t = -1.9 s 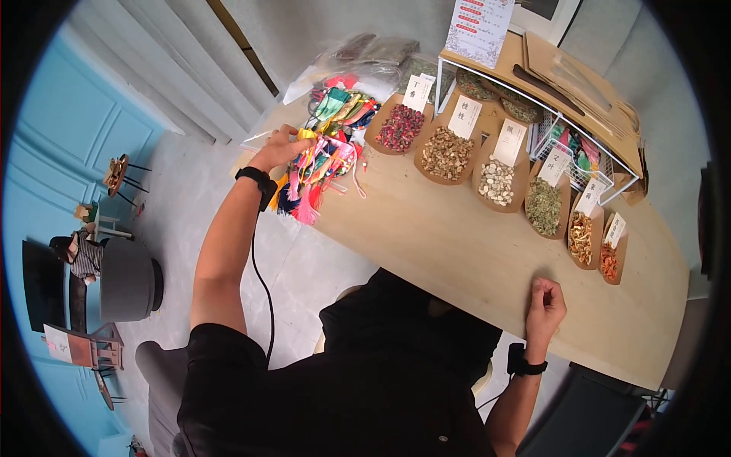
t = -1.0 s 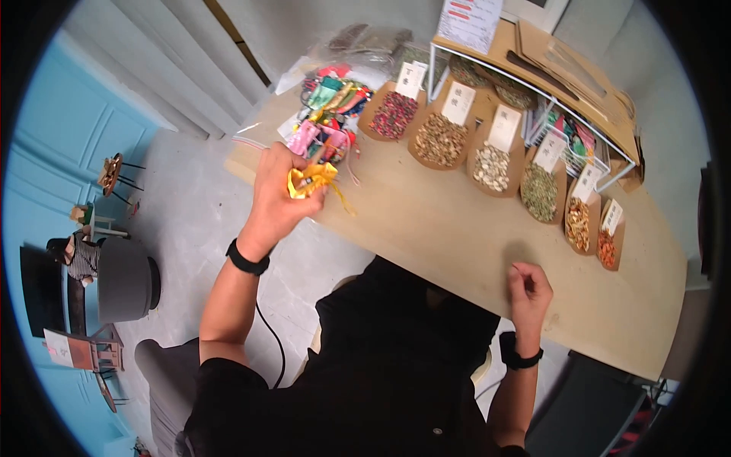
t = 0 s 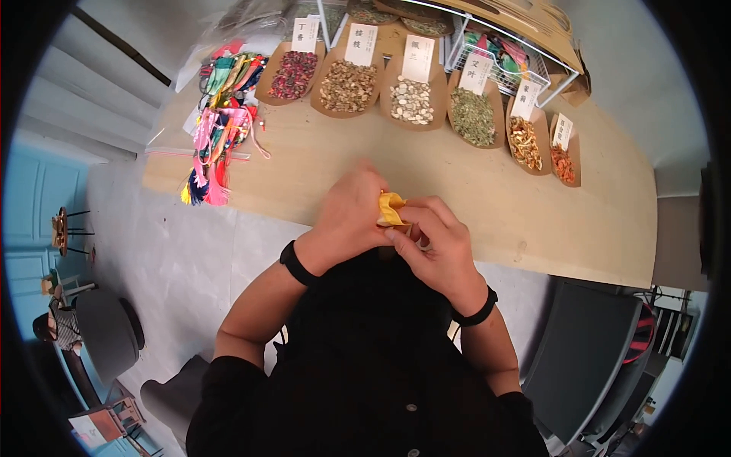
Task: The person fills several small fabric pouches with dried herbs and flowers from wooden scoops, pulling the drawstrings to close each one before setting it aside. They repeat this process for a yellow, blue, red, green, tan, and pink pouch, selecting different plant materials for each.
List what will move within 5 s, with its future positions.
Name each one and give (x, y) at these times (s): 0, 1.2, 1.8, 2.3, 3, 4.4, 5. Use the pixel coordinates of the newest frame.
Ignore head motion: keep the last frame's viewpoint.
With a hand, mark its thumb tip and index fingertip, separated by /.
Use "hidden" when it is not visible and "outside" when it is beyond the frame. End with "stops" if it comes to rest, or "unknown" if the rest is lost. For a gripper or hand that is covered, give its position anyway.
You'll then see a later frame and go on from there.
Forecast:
yellow floral drawstring pouch with tassel: (391, 210) (351, 204) (348, 217) (350, 172) (298, 160) (265, 130) (264, 111)
left hand: (406, 229)/(382, 188) (378, 210)/(333, 185) (378, 223)/(347, 202) (324, 215)/(302, 154) (311, 187)/(290, 141) (276, 148)/(249, 118) (275, 127)/(247, 102)
right hand: (393, 230)/(399, 214) (365, 257)/(372, 241) (359, 239)/(359, 214) (366, 191)/(374, 183) (292, 168)/(298, 158) (273, 121)/(278, 110) (278, 87)/(279, 65)

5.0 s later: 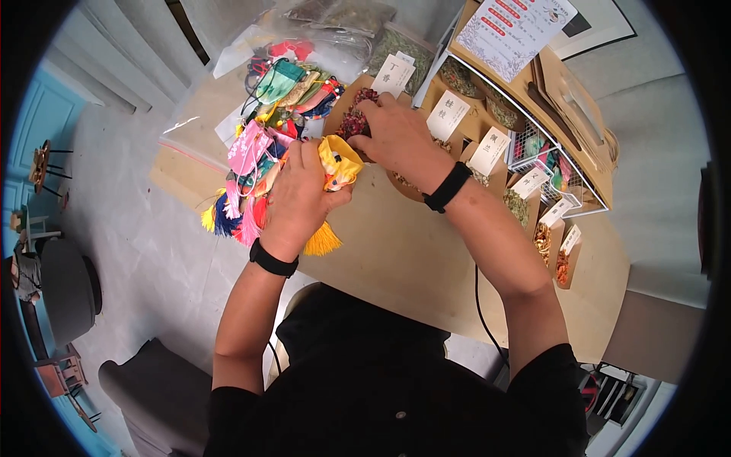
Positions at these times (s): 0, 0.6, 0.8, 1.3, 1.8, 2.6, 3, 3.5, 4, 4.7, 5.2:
yellow floral drawstring pouch with tassel: (338, 165) (339, 152) (344, 145) (349, 142) stops
left hand: (345, 187)/(321, 146) (341, 176)/(319, 135) (342, 168)/(322, 127) (352, 164)/(328, 124) stops
right hand: (358, 139)/(365, 110) (364, 122)/(364, 114) (365, 115)/(367, 106) (357, 124)/(354, 118) (362, 118)/(351, 110) (371, 137)/(367, 117) (372, 124)/(370, 114) (360, 128)/(354, 122) (381, 121)/(375, 104) (372, 136)/(363, 122) (374, 123)/(372, 112)

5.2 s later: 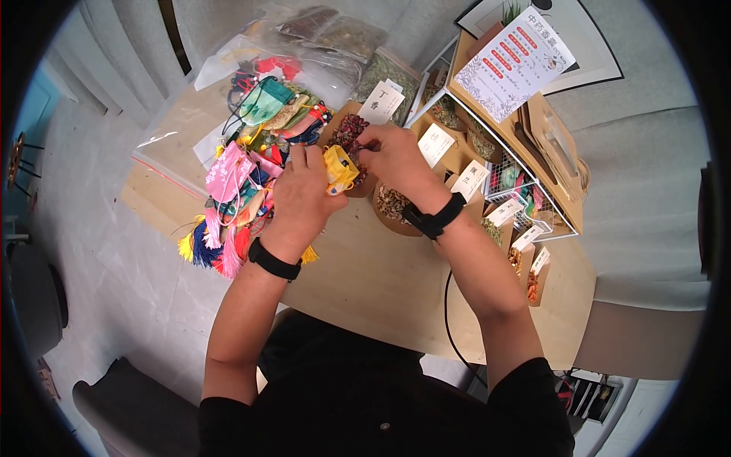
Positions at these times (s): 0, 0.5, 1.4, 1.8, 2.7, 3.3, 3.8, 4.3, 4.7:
yellow floral drawstring pouch with tassel: (338, 170) (337, 174) (338, 171) (339, 172) (338, 165) (339, 174) (393, 246) (420, 287) (424, 307)
left hand: (335, 196)/(318, 156) (338, 197)/(321, 159) (336, 195)/(322, 152) (334, 195)/(321, 154) (344, 193)/(325, 154) (356, 213)/(331, 168) (427, 292)/(405, 246) (451, 330)/(445, 286) (435, 321)/(436, 321)
right hand: (363, 154)/(361, 142) (351, 167)/(341, 158) (360, 172)/(357, 155) (361, 161)/(358, 152) (369, 170)/(351, 157) (404, 190)/(398, 170) (430, 346)/(450, 296) (465, 337)/(468, 331) (476, 331)/(474, 328)

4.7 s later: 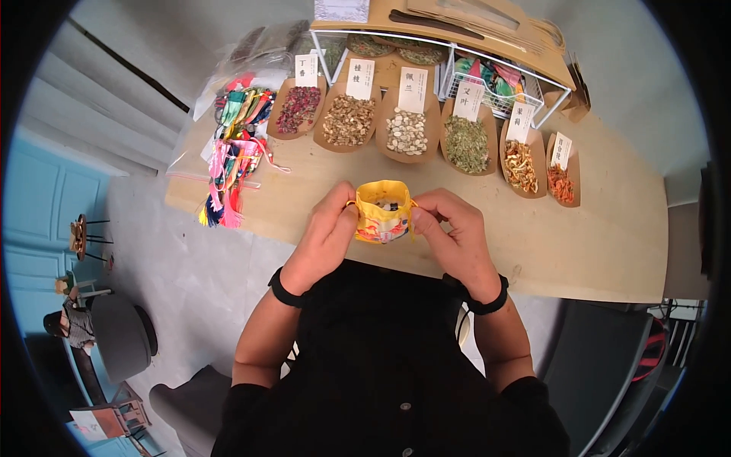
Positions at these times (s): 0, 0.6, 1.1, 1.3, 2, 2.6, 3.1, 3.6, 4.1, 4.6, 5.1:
yellow floral drawstring pouch with tassel: (383, 214) (408, 217) (343, 275) (287, 278) (294, 182) (302, 162) (301, 169) (293, 171) stops
pink drawstring pouch with tassel: (222, 158) (222, 158) (222, 158) (222, 158) (222, 158) (222, 158) (222, 158) (222, 158) (211, 151) (281, 179) (335, 188)
left hand: (350, 205)/(356, 207) (348, 228)/(348, 242) (269, 294)/(262, 301) (203, 262)/(211, 289) (293, 197)/(271, 169) (313, 175)/(284, 163) (312, 180)/(282, 168) (230, 161)/(205, 144) (223, 160)/(203, 144) (296, 196)/(262, 161) (357, 201)/(330, 163)
right hand: (414, 213)/(413, 211) (462, 218)/(463, 217) (420, 267)/(421, 271) (370, 266)/(373, 270) (352, 192)/(356, 184) (425, 221)/(421, 218) (416, 223)/(414, 220) (418, 223)/(416, 220) (415, 222)/(412, 220) (366, 199)/(363, 183) (342, 199)/(343, 183)

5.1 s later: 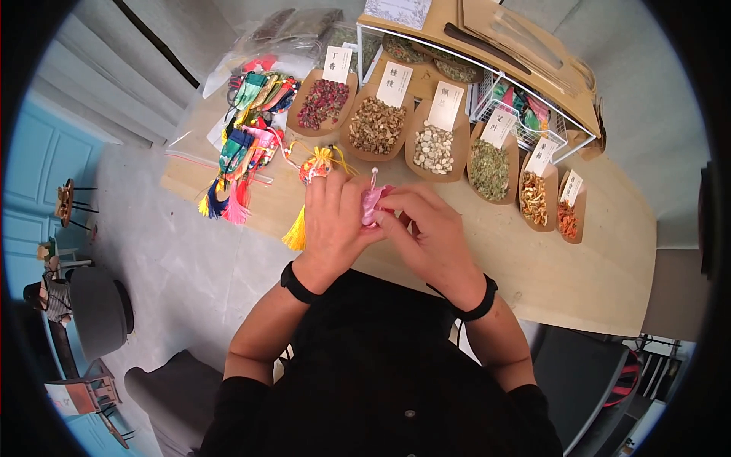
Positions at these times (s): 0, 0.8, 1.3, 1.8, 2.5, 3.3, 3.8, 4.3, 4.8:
pink drawstring pouch with tassel: (372, 206) (350, 157) (352, 144) (359, 137) (365, 129) (358, 132) (351, 138) (359, 134) (375, 123)
left hand: (388, 219)/(369, 178) (358, 177)/(336, 145) (361, 170)/(334, 143) (367, 164)/(339, 132) (372, 152)/(346, 123) (369, 158)/(340, 126) (360, 165)/(333, 130) (361, 162)/(339, 125) (379, 148)/(352, 117)
right hand: (383, 220)/(385, 203) (381, 135)/(382, 111) (373, 132)/(371, 116) (372, 113)/(371, 103) (373, 115)/(367, 105) (387, 112)/(386, 101) (382, 143)/(375, 122) (381, 123)/(379, 115) (374, 105)/(372, 100)

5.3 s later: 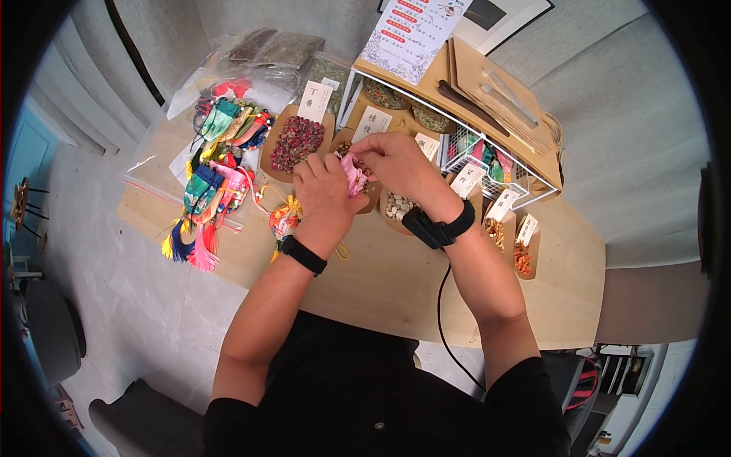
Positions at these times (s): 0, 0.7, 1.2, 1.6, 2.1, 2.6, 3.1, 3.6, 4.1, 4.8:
pink drawstring pouch with tassel: (353, 175) (337, 176) (329, 185) (334, 185) (350, 178) (355, 175) (349, 174) (357, 176) (389, 234) (420, 302)
left hand: (356, 197)/(333, 168) (340, 196)/(318, 167) (330, 205)/(311, 177) (333, 209)/(316, 173) (353, 200)/(332, 166) (357, 198)/(337, 166) (359, 196)/(331, 167) (369, 192)/(338, 166) (404, 255)/(381, 213) (403, 267)/(409, 274)
right hand: (367, 154)/(357, 150) (366, 181)/(366, 160) (340, 184)/(336, 167) (356, 171)/(349, 161) (356, 160)/(354, 156) (369, 157)/(359, 146) (377, 150)/(372, 137) (383, 185)/(376, 173) (410, 247)/(405, 241) (443, 284)/(437, 276)

